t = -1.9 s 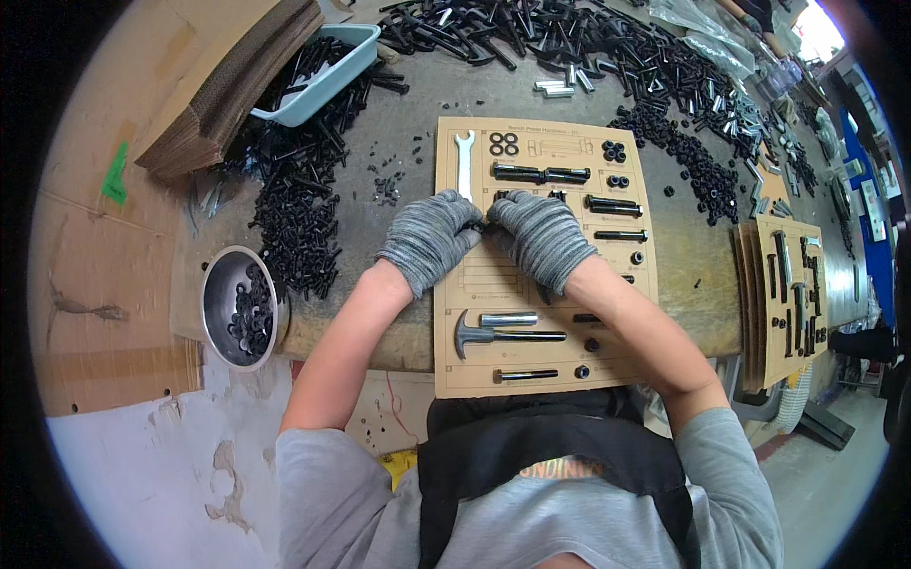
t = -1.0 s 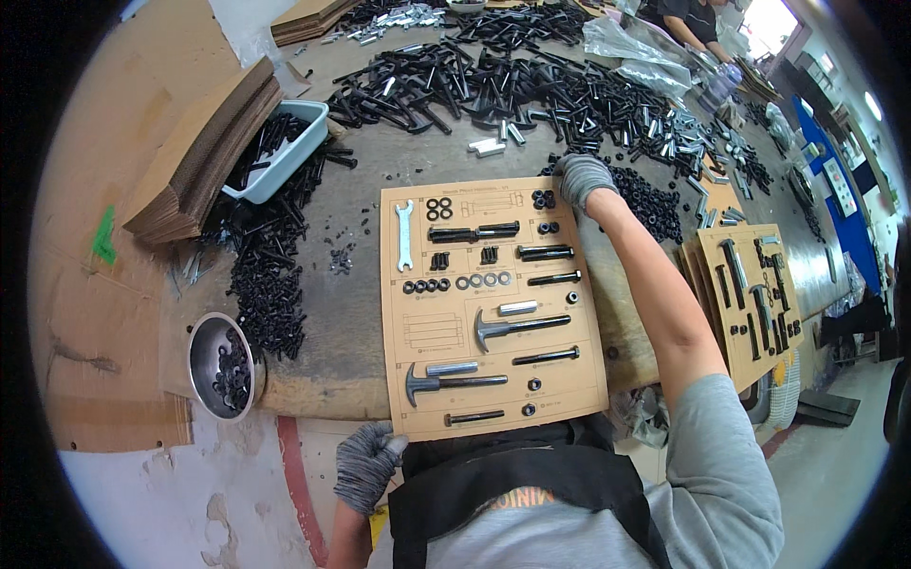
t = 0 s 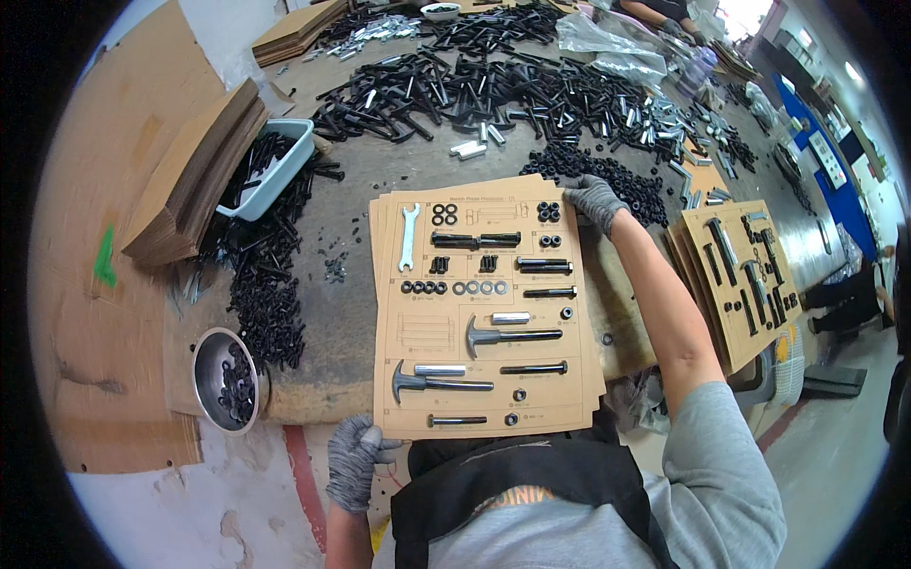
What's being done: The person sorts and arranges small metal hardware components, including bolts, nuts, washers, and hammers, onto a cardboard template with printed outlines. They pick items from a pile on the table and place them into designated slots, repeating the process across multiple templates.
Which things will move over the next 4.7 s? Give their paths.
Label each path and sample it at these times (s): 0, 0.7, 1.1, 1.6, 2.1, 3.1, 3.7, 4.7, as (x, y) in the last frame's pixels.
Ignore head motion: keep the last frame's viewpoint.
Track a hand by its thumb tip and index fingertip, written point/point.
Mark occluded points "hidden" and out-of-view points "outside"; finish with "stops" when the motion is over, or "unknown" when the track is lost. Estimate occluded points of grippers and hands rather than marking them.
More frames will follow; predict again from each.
cardboard template filled with hardware: (484, 304) (526, 291) (641, 252) (738, 252) (740, 269) stops
stack of printed cardboard templates: hidden (464, 340) (464, 340) (464, 340) (464, 340) (475, 302) stops
left hand: (377, 431)/(376, 422) (390, 394)/(379, 360) (496, 283)/(468, 250) (657, 191)/(661, 181) (669, 197)/(682, 193) (347, 312)/(347, 294) (354, 314)/(358, 304) (366, 320)/(363, 308)
right hand: (560, 190)/(563, 190) (596, 231)/(593, 221) (706, 229)/(702, 219) (793, 283)/(793, 281) (792, 302)/(790, 305) (572, 327)/(581, 296) (634, 151)/(632, 150) (615, 156)/(620, 151)

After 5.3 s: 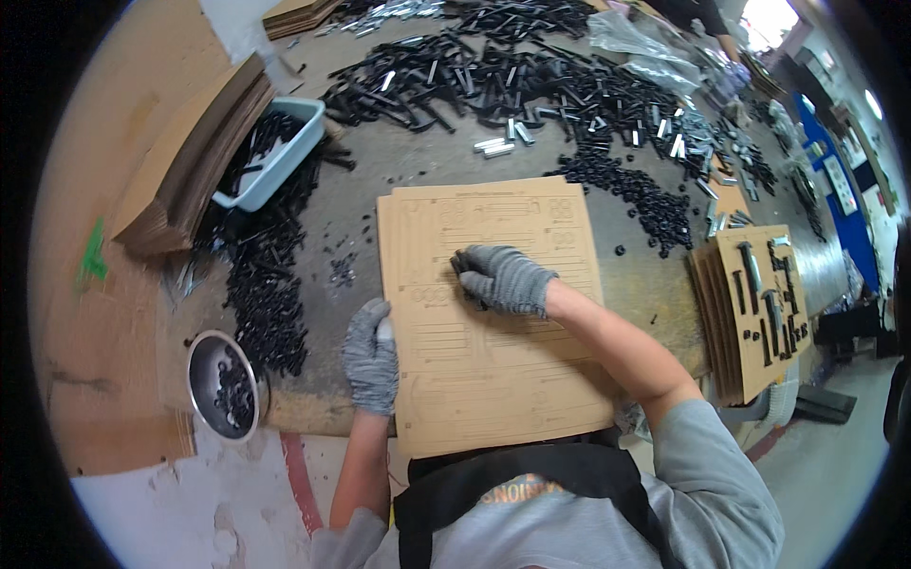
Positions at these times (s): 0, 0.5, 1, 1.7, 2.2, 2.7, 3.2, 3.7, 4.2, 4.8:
pair of long black bolts: (463, 270) (472, 257) (455, 243) stops
pair of long black bolts: hidden hidden hidden hidden (534, 251) (523, 243) (498, 231) (492, 275) stops
left hand: (386, 327)/(385, 309) (455, 270)/(443, 250) (442, 253)/(443, 238) (453, 254)/(447, 240) (454, 250)/(449, 235) (459, 252)/(453, 234) (463, 253)/(460, 238) (383, 294)/(362, 269) (313, 349)/(284, 337) (297, 355)/(291, 346)
right hand: (467, 274)/(468, 272) (510, 265)/(509, 251) (497, 210)/(494, 200) (576, 138)/(584, 133) (527, 237)/(535, 215) (522, 254)/(521, 238) (508, 249)/(508, 236) (560, 242)/(559, 212) (602, 254)/(600, 242) (581, 262)/(590, 236)

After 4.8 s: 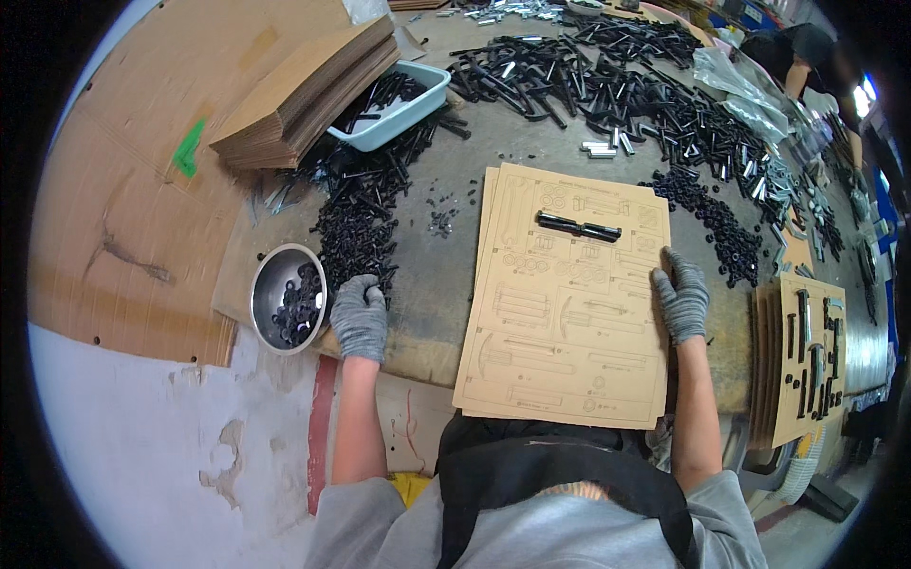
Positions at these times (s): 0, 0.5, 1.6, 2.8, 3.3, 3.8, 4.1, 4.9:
stack of printed cardboard templates: (569, 294) (573, 294) (621, 297) stops
left hand: (373, 290)/(369, 281) (510, 308)/(486, 271) (402, 264)/(399, 251) (439, 403)/(454, 397) (446, 397)/(448, 374) (440, 403)/(447, 371) (451, 384)/(455, 356) (445, 388)/(454, 366)
right hand: (658, 274)/(671, 252) (665, 272)/(677, 245) (490, 144)/(497, 143) (415, 275)/(434, 284) (387, 372)/(389, 354) (418, 436)/(389, 381) (486, 176)/(492, 148) (428, 299)/(422, 261)

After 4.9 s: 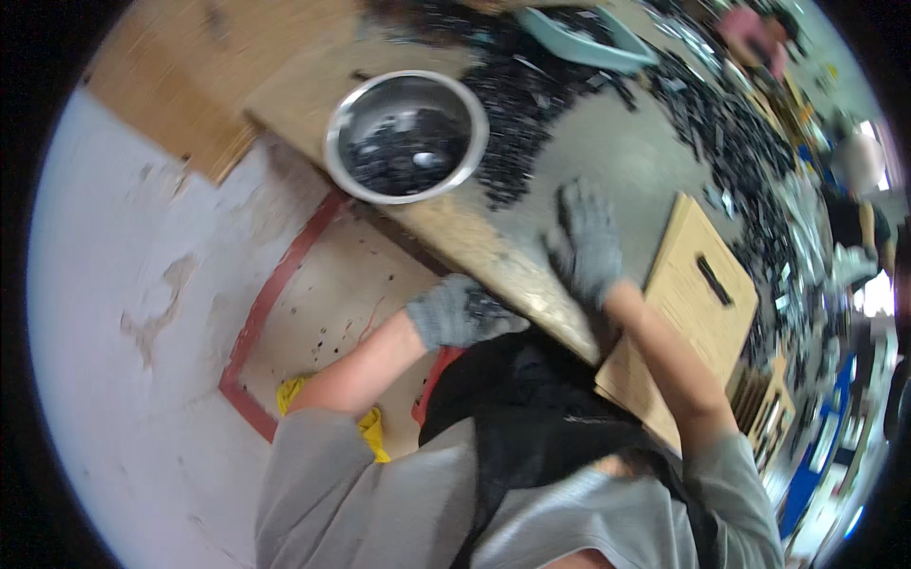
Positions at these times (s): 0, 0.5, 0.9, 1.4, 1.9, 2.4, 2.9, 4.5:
stack of printed cardboard templates: (686, 320) (686, 320) (650, 323) (659, 306) (659, 310) (676, 307) (668, 298) (687, 318)
pair of long black bolts: (706, 269) (706, 269) (706, 269) (706, 269) (706, 269) (700, 253) (691, 247) (691, 247)
pair of long black bolts: (723, 293) (723, 293) (723, 293) (723, 293) (723, 293) (715, 274) stops
left hand: (512, 325)/(528, 305) (407, 204)/(428, 202) (579, 285)/(578, 264) (625, 237)/(608, 216) (606, 302)/(595, 261) (667, 243)/(680, 225) (627, 227)/(633, 199) (652, 280)/(653, 272)
right hand: (550, 227)/(565, 189) (569, 365)/(557, 319) (713, 366)/(720, 359) (698, 364)/(715, 346) (702, 348)/(716, 328) (717, 291)/(716, 273) (714, 328)/(720, 315) (684, 313)/(687, 300)

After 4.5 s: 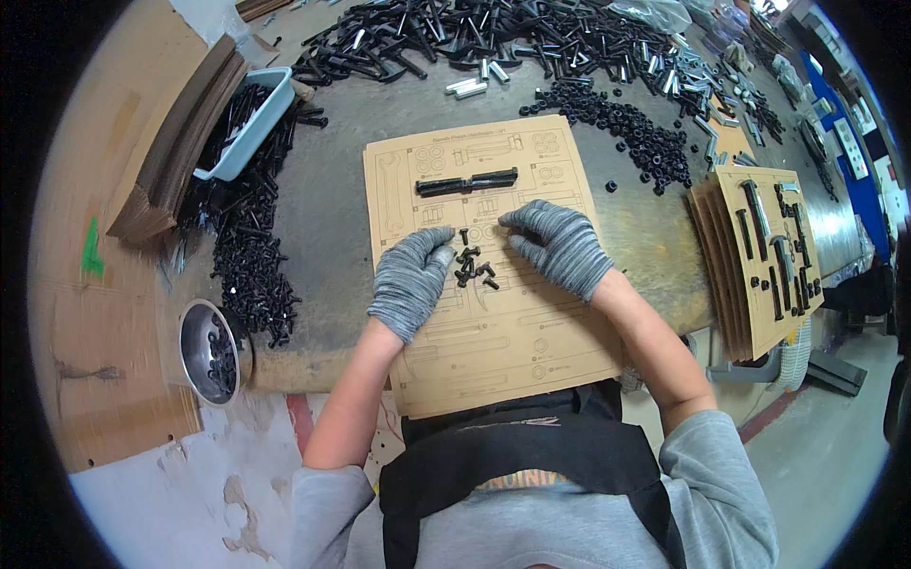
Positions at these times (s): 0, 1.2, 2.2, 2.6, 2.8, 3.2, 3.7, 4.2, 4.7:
left hand: (447, 249)/(448, 236) (454, 266)/(446, 255) (478, 228)/(466, 208) (484, 225)/(476, 205) (484, 224)/(477, 204) (484, 223)/(477, 205) (475, 215)/(466, 196) (464, 216)/(464, 198) (471, 222)/(459, 192)
right hand: (514, 237)/(508, 222) (495, 264)/(495, 253) (495, 203)/(498, 198) (497, 207)/(500, 201) (499, 204)/(500, 197) (493, 205)/(496, 200) (487, 198)/(488, 190) (470, 194)/(465, 192) (508, 194)/(502, 185)

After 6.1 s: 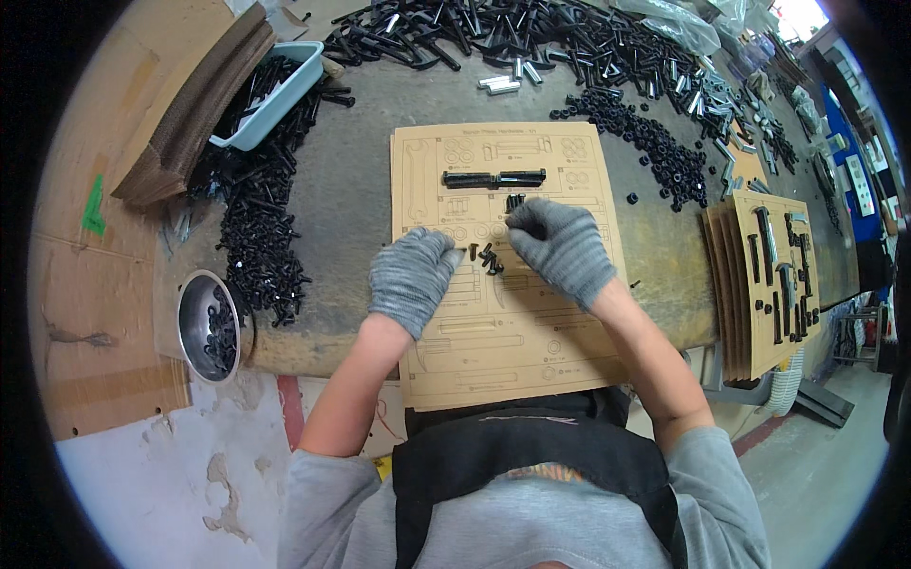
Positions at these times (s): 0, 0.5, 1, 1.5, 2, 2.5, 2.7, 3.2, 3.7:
left hand: (458, 254)/(445, 246) (465, 247)/(453, 230) (443, 247)/(438, 238) (438, 222)/(435, 211) (455, 222)/(452, 195) (459, 220)/(454, 198) (458, 220)/(452, 196) (449, 220)/(439, 207) (442, 229)/(433, 212)
right hand: (513, 231)/(513, 222) (498, 229)/(502, 222) (482, 264)/(489, 250) (463, 201)/(439, 177) (476, 208)/(475, 199) (474, 204)/(476, 199) (473, 203)/(476, 199) (484, 208)/(486, 204) (492, 288)/(494, 279)

